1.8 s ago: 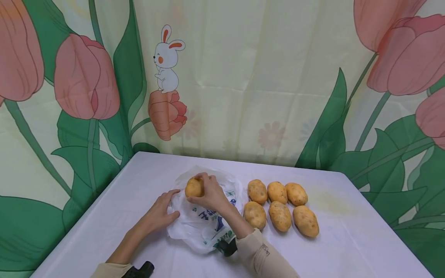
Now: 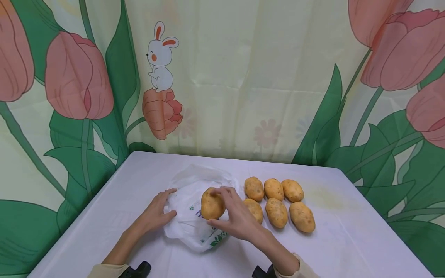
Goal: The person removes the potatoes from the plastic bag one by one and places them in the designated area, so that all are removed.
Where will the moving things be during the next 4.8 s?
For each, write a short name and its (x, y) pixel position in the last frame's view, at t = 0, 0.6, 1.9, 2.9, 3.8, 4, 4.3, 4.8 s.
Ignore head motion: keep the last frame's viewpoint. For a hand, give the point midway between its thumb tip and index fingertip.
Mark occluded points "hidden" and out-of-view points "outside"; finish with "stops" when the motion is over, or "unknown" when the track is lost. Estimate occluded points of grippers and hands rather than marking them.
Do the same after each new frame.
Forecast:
round yellow-brown potato: (213, 204) (226, 208) (253, 211) (279, 209) (299, 207) (304, 207) (310, 207) (316, 209)
right hand: (211, 209) (225, 212) (253, 214) (281, 208) (298, 208) (304, 208) (310, 209) (316, 211)

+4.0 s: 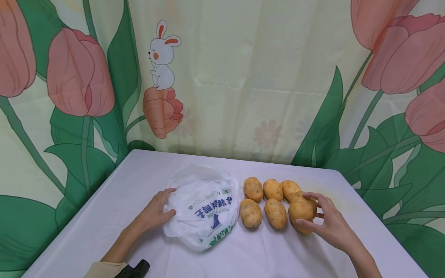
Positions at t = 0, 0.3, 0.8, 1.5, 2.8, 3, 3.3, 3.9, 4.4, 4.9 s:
round yellow-brown potato: (302, 208) (309, 208) (315, 210) (325, 212) (325, 219) stops
right hand: (303, 209) (309, 210) (315, 212) (326, 215) (324, 220) (325, 220) (326, 219) (325, 216) (313, 213) unknown

